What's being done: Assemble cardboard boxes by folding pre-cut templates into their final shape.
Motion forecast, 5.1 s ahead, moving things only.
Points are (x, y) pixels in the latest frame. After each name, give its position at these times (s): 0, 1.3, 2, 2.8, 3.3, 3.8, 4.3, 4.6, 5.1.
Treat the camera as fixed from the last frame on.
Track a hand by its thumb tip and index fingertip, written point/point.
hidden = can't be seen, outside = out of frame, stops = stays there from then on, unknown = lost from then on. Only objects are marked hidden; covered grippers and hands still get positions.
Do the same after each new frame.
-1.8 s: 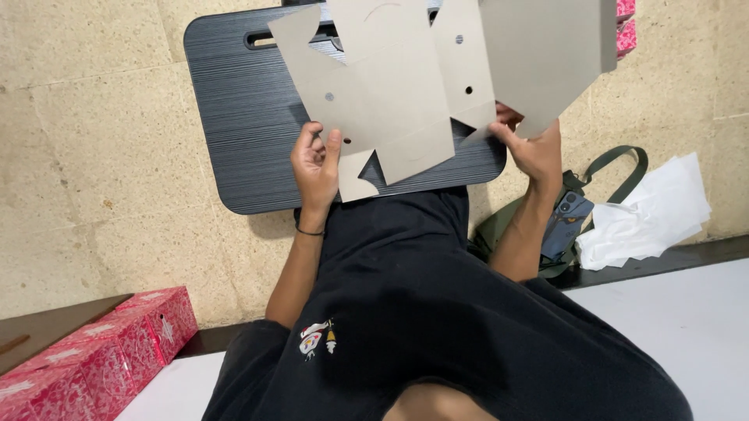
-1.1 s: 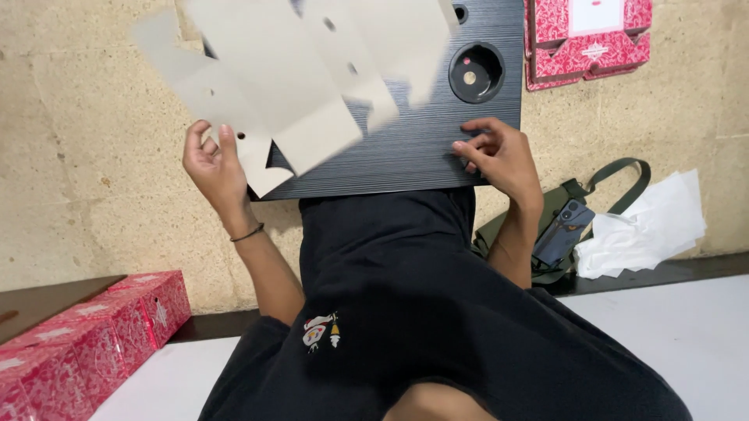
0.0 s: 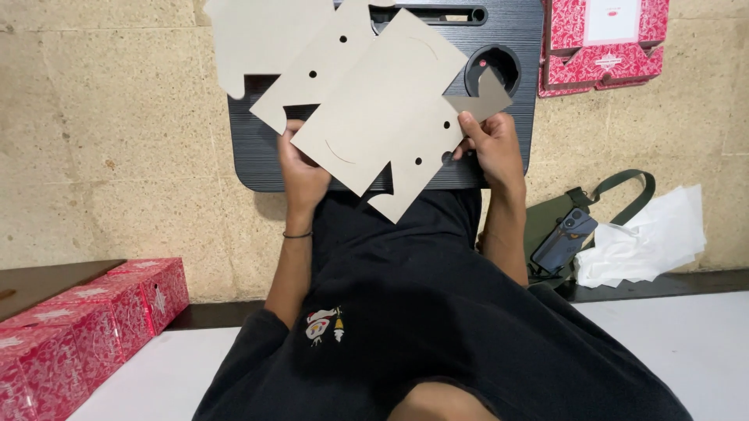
pink patterned cardboard box template with grey inside: (351, 88) (334, 81) (314, 61) (304, 87) (305, 109) stops
left hand: (346, 145)/(313, 127) (330, 151)/(333, 136) (391, 138)/(394, 99) (384, 148)/(392, 127) (405, 138)/(398, 94) (411, 144)/(400, 96) (412, 141)/(400, 99) (409, 137)/(401, 101) (398, 131)/(409, 112)
right hand: (467, 121)/(461, 120) (415, 137)/(417, 127) (424, 115)/(418, 106) (414, 118)/(426, 77) (417, 133)/(434, 96) (414, 126)/(424, 90) (412, 126)/(413, 101) (427, 113)/(423, 100) (425, 112)/(423, 108)

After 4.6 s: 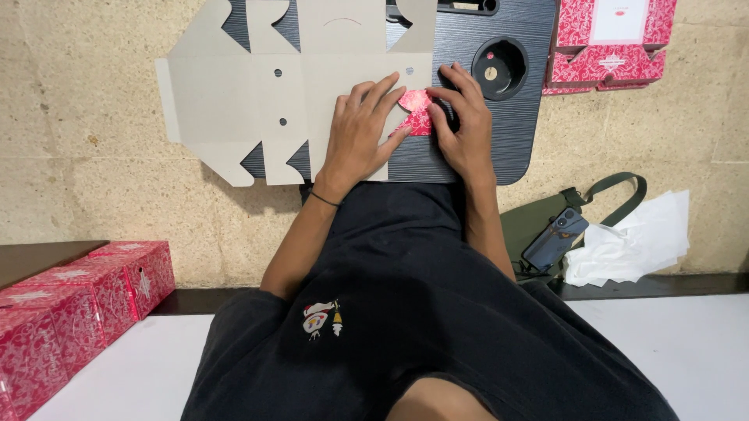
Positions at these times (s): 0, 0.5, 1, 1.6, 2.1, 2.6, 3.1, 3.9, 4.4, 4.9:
left hand: (410, 126)/(404, 88) (398, 119)/(412, 100) (400, 113)/(410, 106) (410, 108)/(407, 105) (411, 107)/(405, 108) (410, 106)/(407, 106) (407, 108)/(407, 107) (407, 108)/(407, 106) (407, 109)/(408, 107) (413, 126)/(409, 106)
right hand: (431, 101)/(427, 88) (428, 101)/(426, 96) (421, 94)/(431, 98) (416, 114)/(429, 120) (413, 105)/(423, 95) (398, 128)/(415, 112) (404, 129)/(420, 114) (421, 114)/(424, 108) (418, 116)/(424, 108) (413, 122)/(424, 105)

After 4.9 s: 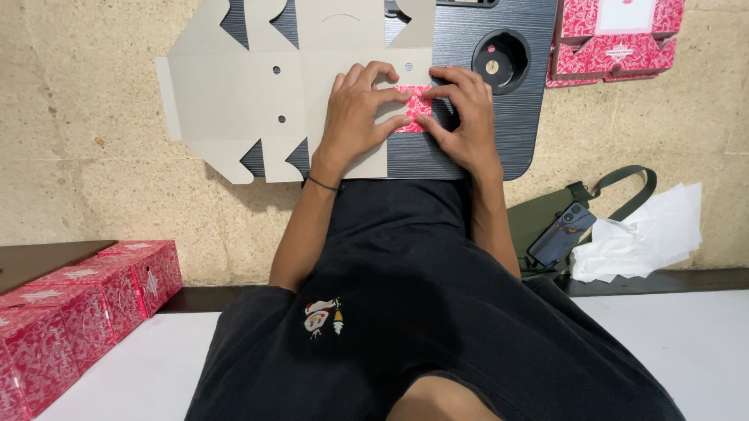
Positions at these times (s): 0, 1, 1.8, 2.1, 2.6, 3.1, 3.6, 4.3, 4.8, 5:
left hand: (415, 118)/(410, 98) (391, 131)/(411, 93) (392, 130)/(412, 94) (393, 130)/(411, 94) (392, 131)/(410, 96) (394, 132)/(409, 98) (400, 129)/(410, 99) (409, 117)/(405, 60) (411, 112)/(406, 60) (411, 120)/(404, 65)
right hand: (414, 114)/(425, 97) (418, 113)/(423, 96) (420, 110)/(425, 96) (420, 110)/(425, 96) (407, 117)/(422, 88) (393, 128)/(426, 63) (451, 53)/(443, 25) (416, 90)/(408, 43) (421, 90)/(427, 44) (422, 92)/(433, 45)

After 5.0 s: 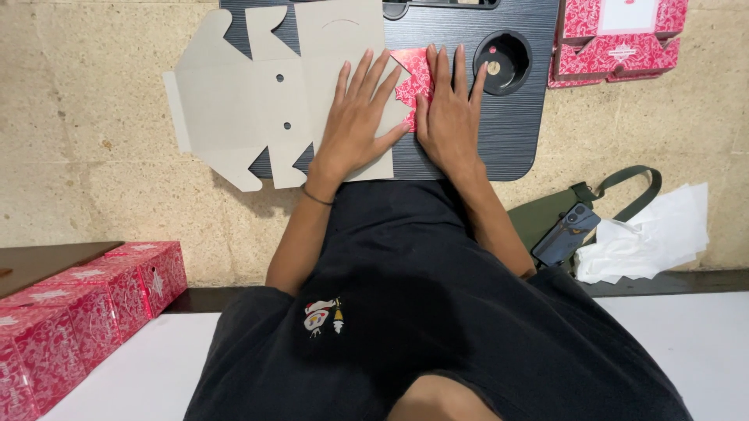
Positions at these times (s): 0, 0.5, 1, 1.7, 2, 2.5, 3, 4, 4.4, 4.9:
pink patterned cardboard box template with grey inside: (304, 97) (314, 95) (337, 98) (336, 103) (356, 96) stops
left hand: (411, 122)/(403, 67) (345, 185)/(357, 118) (380, 181)/(389, 137) (373, 183)/(389, 139) (387, 180)/(406, 137) (393, 171)/(404, 139) (396, 142)/(402, 128) (410, 118)/(383, 88) (397, 132)/(385, 89) (385, 122)/(383, 103)
right hand: (422, 94)/(432, 47) (434, 91)/(429, 55) (424, 117)/(436, 74) (432, 93)/(437, 80) (453, 99)/(460, 84) (486, 101)/(470, 88) (478, 107)/(470, 85) (416, 123)/(449, 76) (417, 131)/(450, 76) (422, 76)/(447, 41)

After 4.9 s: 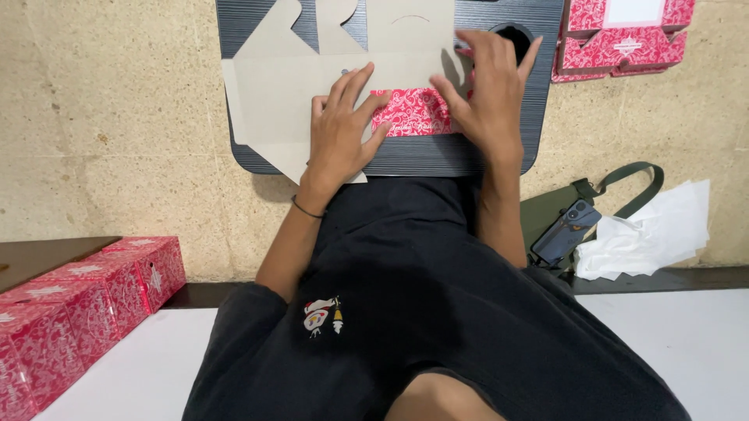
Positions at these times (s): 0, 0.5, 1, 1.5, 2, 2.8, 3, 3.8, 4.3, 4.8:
pink patterned cardboard box template with grey inside: (365, 95) (366, 96) (370, 96) (366, 96) (374, 95) (377, 95) (378, 96) (371, 96) (378, 96) (409, 90)
left hand: (389, 121)/(387, 101) (403, 117)/(394, 105) (403, 117)/(397, 101) (408, 117)/(384, 58) (397, 111)/(398, 64) (396, 109)/(404, 67) (385, 115)/(389, 71) (353, 127)/(348, 84) (359, 127)/(356, 83) (401, 118)/(394, 73)
right hand: (428, 74)/(454, 39) (439, 34)/(453, 7) (424, 38)/outside (407, 104)/(419, 80) (359, 112)/(382, 52) (399, 95)/(416, 47) (398, 95)/(425, 47) (344, 118)/(357, 63) (387, 89)/(438, 44) (412, 86)/(445, 41)

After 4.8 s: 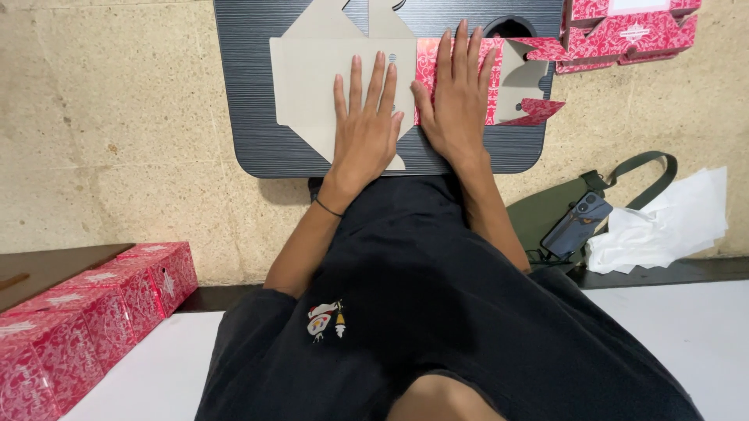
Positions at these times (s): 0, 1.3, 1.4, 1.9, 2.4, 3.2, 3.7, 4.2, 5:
left hand: (403, 111)/(395, 65) (409, 107)/(396, 50) (408, 105)/(397, 50) (402, 99)/(395, 46) (406, 101)/(395, 48) (407, 103)/(395, 50) (406, 107)/(397, 56) (407, 110)/(398, 58) (408, 123)/(401, 66)
right hand: (414, 78)/(446, 29) (405, 91)/(419, 37) (401, 94)/(412, 39) (387, 81)/(394, 34) (384, 80)/(404, 29) (386, 82)/(404, 31) (387, 87)/(405, 36) (389, 91)/(406, 41) (393, 98)/(408, 46)

